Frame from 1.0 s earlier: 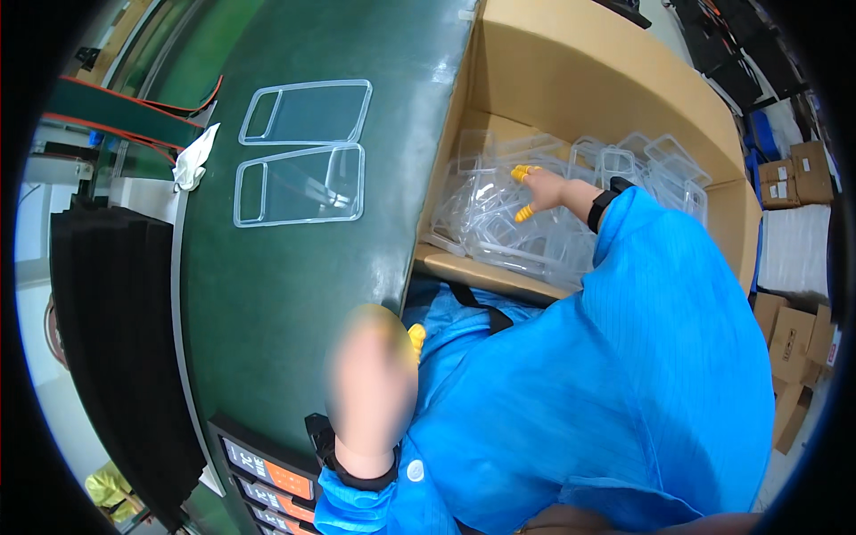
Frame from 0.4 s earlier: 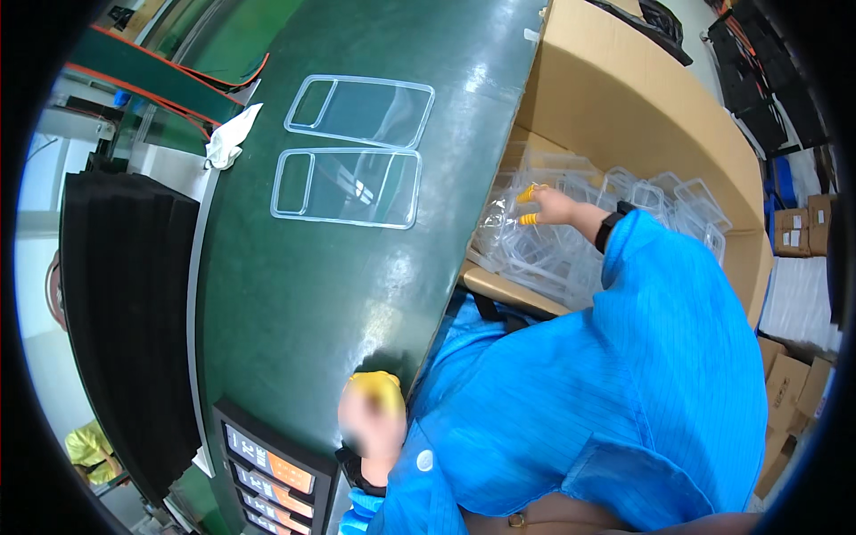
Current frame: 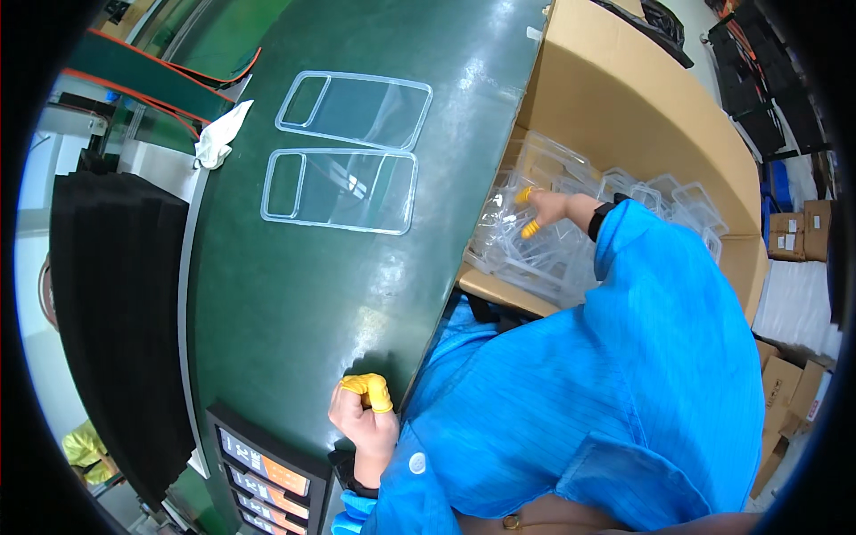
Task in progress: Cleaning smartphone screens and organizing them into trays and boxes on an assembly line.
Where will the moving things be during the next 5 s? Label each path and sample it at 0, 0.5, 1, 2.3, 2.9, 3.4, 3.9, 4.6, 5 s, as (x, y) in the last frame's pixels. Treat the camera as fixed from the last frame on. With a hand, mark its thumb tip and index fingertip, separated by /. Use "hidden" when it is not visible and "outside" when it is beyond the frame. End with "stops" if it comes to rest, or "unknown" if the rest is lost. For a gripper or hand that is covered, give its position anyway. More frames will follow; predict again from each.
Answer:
bunch of clear phone cases: (551, 174) (556, 171) (555, 172) (571, 223) (614, 182) (309, 116) (297, 163) (313, 189) (313, 189)
left hand: (381, 377)/(373, 386) (384, 374)/(376, 386) (386, 373)/(377, 383) (381, 385)/(373, 395) (386, 386)/(378, 397) (394, 416)/(383, 416) (397, 424)/(384, 424) (384, 347)/(345, 332) (310, 327)/(277, 317)
right hand: (524, 229)/(517, 201) (543, 226)/(547, 191) (534, 222)/(534, 186) (550, 265)/(563, 253) (650, 193)/(619, 176) (279, 157)/(269, 164) (250, 179)/(243, 138) (444, 88)/(445, 68) (527, 235)/(534, 183)

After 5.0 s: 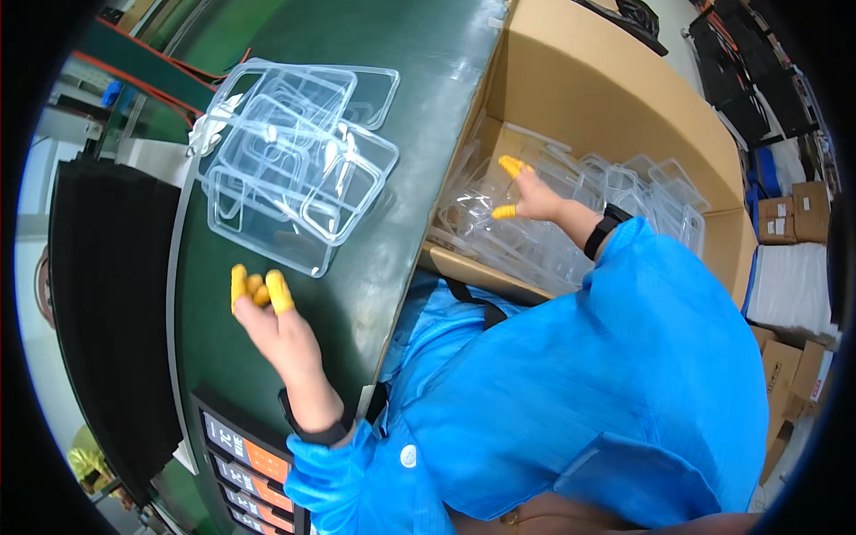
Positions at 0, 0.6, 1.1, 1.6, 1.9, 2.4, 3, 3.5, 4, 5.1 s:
tangled bunch of clear phone cases: hidden (495, 213) (507, 220) (532, 113) (336, 17) (243, 46) (302, 97) (309, 147) (309, 147) hidden
black foam tray with four phones: (251, 479) (251, 479) (251, 479) (251, 479) (251, 479) (251, 479) (251, 479) (275, 496) (290, 488) (86, 339)
left hand: (278, 279)/(250, 272) (342, 354)/(323, 340) (339, 357)/(327, 347) (342, 365)/(326, 358) (341, 376)/(326, 370) (340, 387)/(323, 380) (346, 412)/(329, 402) outside outside unknown
right hand: (496, 207)/(501, 159) (510, 244)/(511, 226) (514, 250)/(516, 239) (508, 88)/(504, 90) outside (219, 38)/(224, 13) (320, 72)/(334, 18) (347, 517)/(269, 510) (290, 513)/(261, 486) unknown

